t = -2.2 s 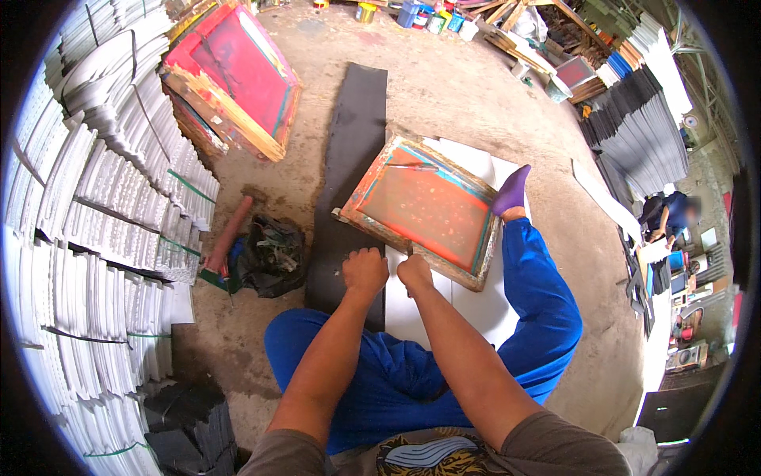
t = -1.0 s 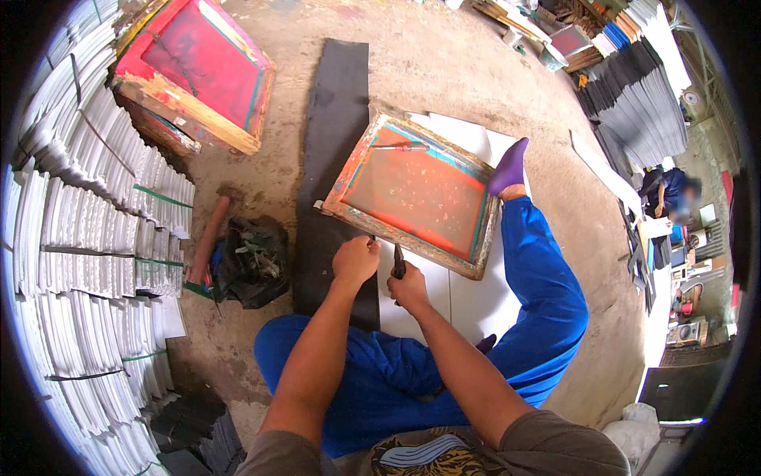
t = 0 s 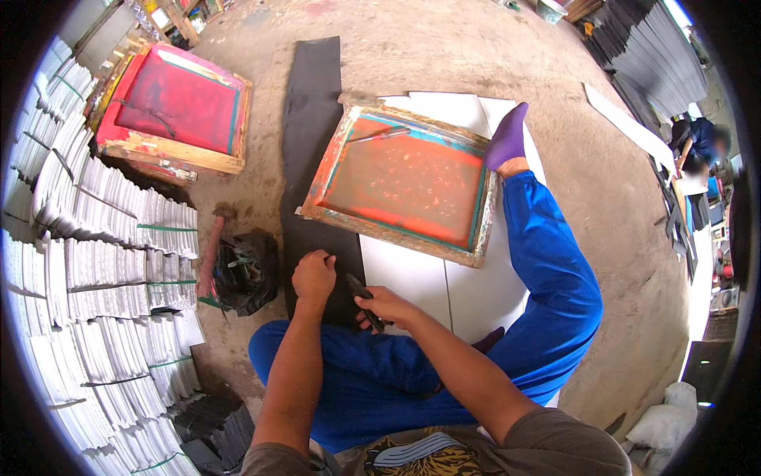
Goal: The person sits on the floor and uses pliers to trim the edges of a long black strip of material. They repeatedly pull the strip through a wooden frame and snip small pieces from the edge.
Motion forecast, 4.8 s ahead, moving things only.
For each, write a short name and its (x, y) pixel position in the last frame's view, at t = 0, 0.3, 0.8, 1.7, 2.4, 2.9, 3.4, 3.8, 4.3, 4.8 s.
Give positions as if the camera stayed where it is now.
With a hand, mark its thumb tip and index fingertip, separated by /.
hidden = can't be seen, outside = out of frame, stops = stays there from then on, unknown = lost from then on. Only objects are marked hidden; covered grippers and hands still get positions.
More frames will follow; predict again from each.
black-handled pliers: (365, 301) (391, 285) (397, 286) (398, 290) (402, 284) (405, 282) (415, 273) (429, 271) (395, 274) (396, 254)
left hand: (336, 258)/(329, 254) (378, 246)/(376, 229) (371, 240)/(373, 233) (352, 262)/(346, 261) (370, 241)/(363, 233) (379, 237)/(375, 233) (396, 242)/(388, 241) (374, 258)/(367, 262) (327, 268)/(315, 268) (364, 255)/(360, 219)
right hand: (355, 299)/(356, 302) (384, 283)/(378, 281) (390, 284)/(384, 280) (390, 288)/(386, 286) (394, 283)/(388, 279) (400, 281)/(393, 275) (410, 274)/(405, 267) (420, 271)/(419, 267) (386, 275)/(391, 278) (388, 259)/(397, 261)

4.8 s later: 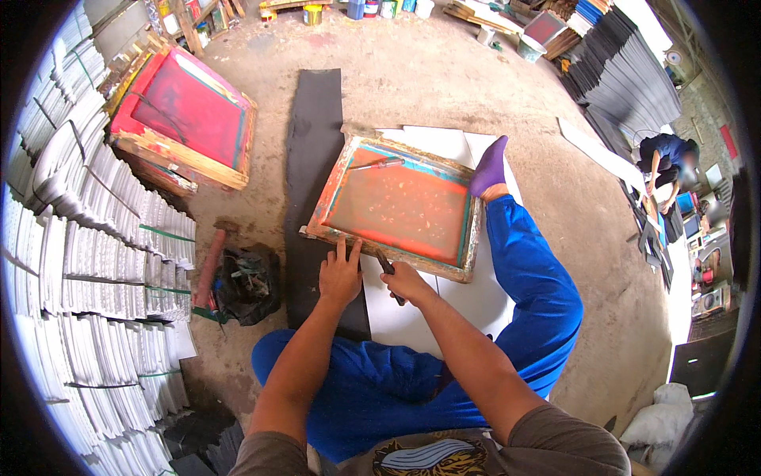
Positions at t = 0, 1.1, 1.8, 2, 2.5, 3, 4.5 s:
black-handled pliers: (389, 273) (398, 252) (406, 291) (406, 296) (383, 275) (382, 270) (362, 284)
left hand: (360, 273)/(358, 239) (368, 261)/(361, 241) (365, 252)/(365, 245) (364, 252)/(362, 249) (329, 286)/(324, 281) (347, 283)/(337, 275) (326, 272)/(317, 281)
right hand: (382, 277)/(390, 280) (397, 256)/(404, 260) (402, 295)/(405, 296) (402, 299)/(405, 301) (375, 267)/(380, 274) (374, 255)/(377, 263) (359, 266)/(352, 279)

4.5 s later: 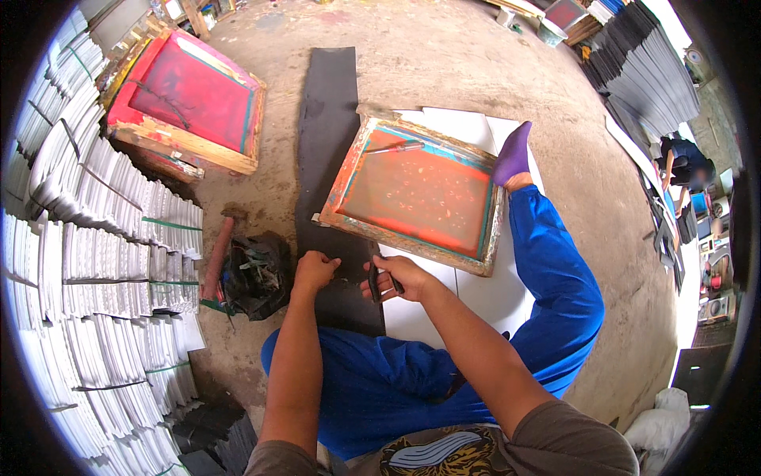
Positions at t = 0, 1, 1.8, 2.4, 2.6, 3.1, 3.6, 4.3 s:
black-handled pliers: (377, 276) (378, 261) (360, 298) (395, 287) (399, 286) (407, 292) (414, 280) (427, 286)
left hand: (339, 262)/(330, 271) (342, 255)/(334, 265) (343, 247)/(337, 238) (358, 250)/(352, 232) (348, 245)/(344, 232) (349, 250)/(345, 234) (334, 294)/(313, 272) (349, 309)/(321, 276)
right hand: (374, 257)/(366, 270) (368, 264)/(377, 271) (350, 296)/(354, 302) (385, 287)/(389, 293) (390, 290)/(394, 294) (401, 302)/(407, 292) (408, 293)/(421, 271) (345, 284)/(355, 254)

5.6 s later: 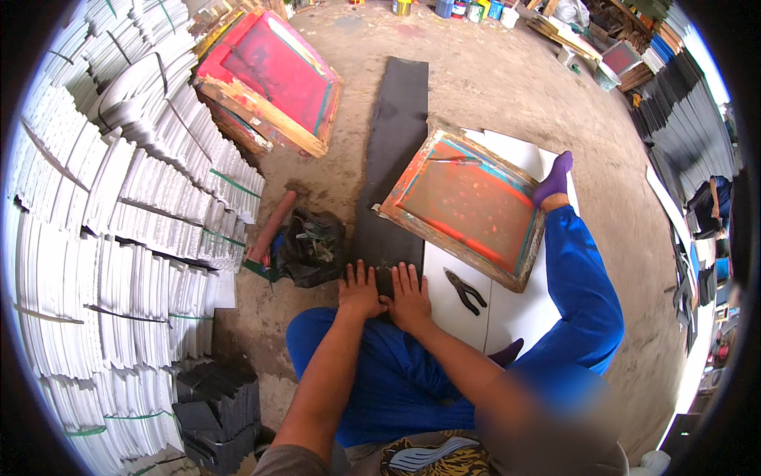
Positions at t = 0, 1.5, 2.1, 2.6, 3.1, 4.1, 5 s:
left hand: (385, 306)/(369, 266) (371, 290)/(370, 262) (370, 278)/(368, 257) (377, 287)/(374, 259) (376, 288)/(374, 258) (376, 282)/(372, 258) (351, 276)/(340, 259)
right hand: (384, 297)/(399, 268) (385, 284)/(398, 254) (382, 264)/(387, 249) (392, 268)/(393, 254) (388, 266)/(390, 254) (388, 268)/(387, 260) (353, 232)/(352, 238)

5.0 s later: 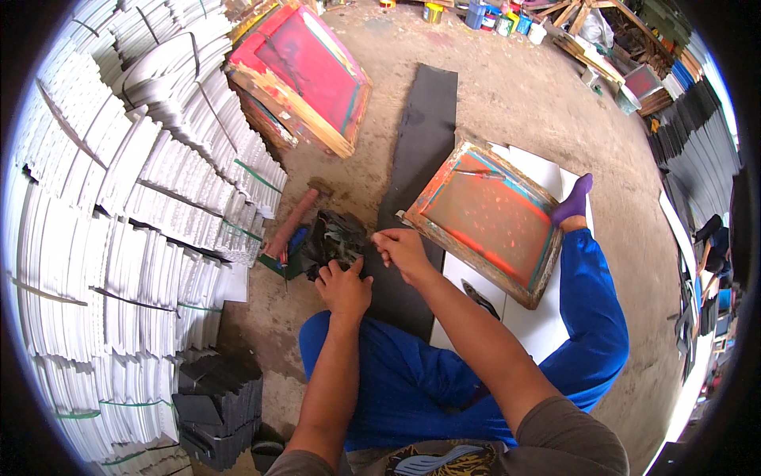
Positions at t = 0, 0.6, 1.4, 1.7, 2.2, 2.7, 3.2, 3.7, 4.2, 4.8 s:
left hand: (369, 280)/(359, 262) (371, 276)/(354, 263) (388, 285)/(386, 271) (391, 288)/(387, 264) (396, 297)/(395, 266) (397, 299)/(395, 266) (390, 290)/(390, 266) (390, 286)/(390, 264) (350, 262)/(345, 251) (344, 265)/(337, 258)
right hand: (376, 236)/(373, 242) (349, 250)/(348, 247) (415, 272)/(400, 256) (419, 284)/(410, 262) (401, 293)/(409, 264) (404, 296)/(407, 273) (404, 273)/(403, 262) (403, 271)/(407, 269) (396, 253)/(400, 251) (337, 245)/(342, 242)

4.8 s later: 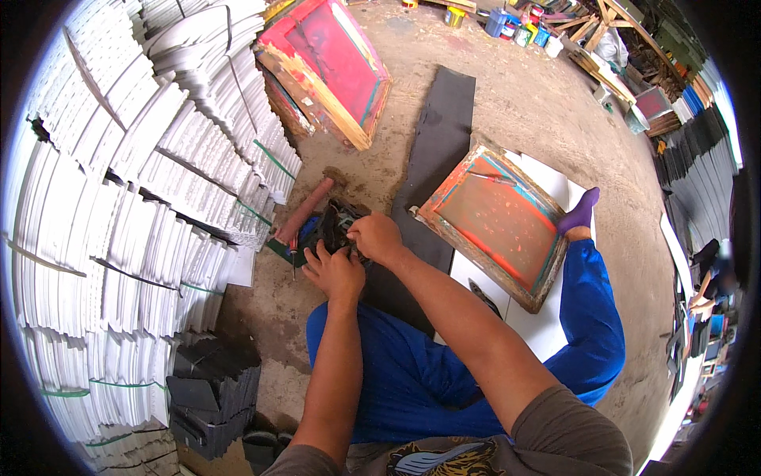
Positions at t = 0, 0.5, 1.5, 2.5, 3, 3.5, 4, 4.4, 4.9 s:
left hand: (354, 256)/(346, 249) (356, 249)/(352, 240) (395, 285)/(395, 259) (397, 276)/(398, 258) (339, 239)/(335, 242) (396, 247)/(393, 243) (408, 260)/(405, 258) (406, 253)/(403, 247) (328, 228)/(330, 226)
right hand: (348, 236)/(352, 233) (363, 235)/(365, 230) (408, 279)/(417, 262) (410, 263)/(416, 261) (352, 242)/(355, 240) (404, 268)/(409, 254) (413, 270)/(417, 271) (413, 266)/(420, 265) (351, 249)/(351, 236)

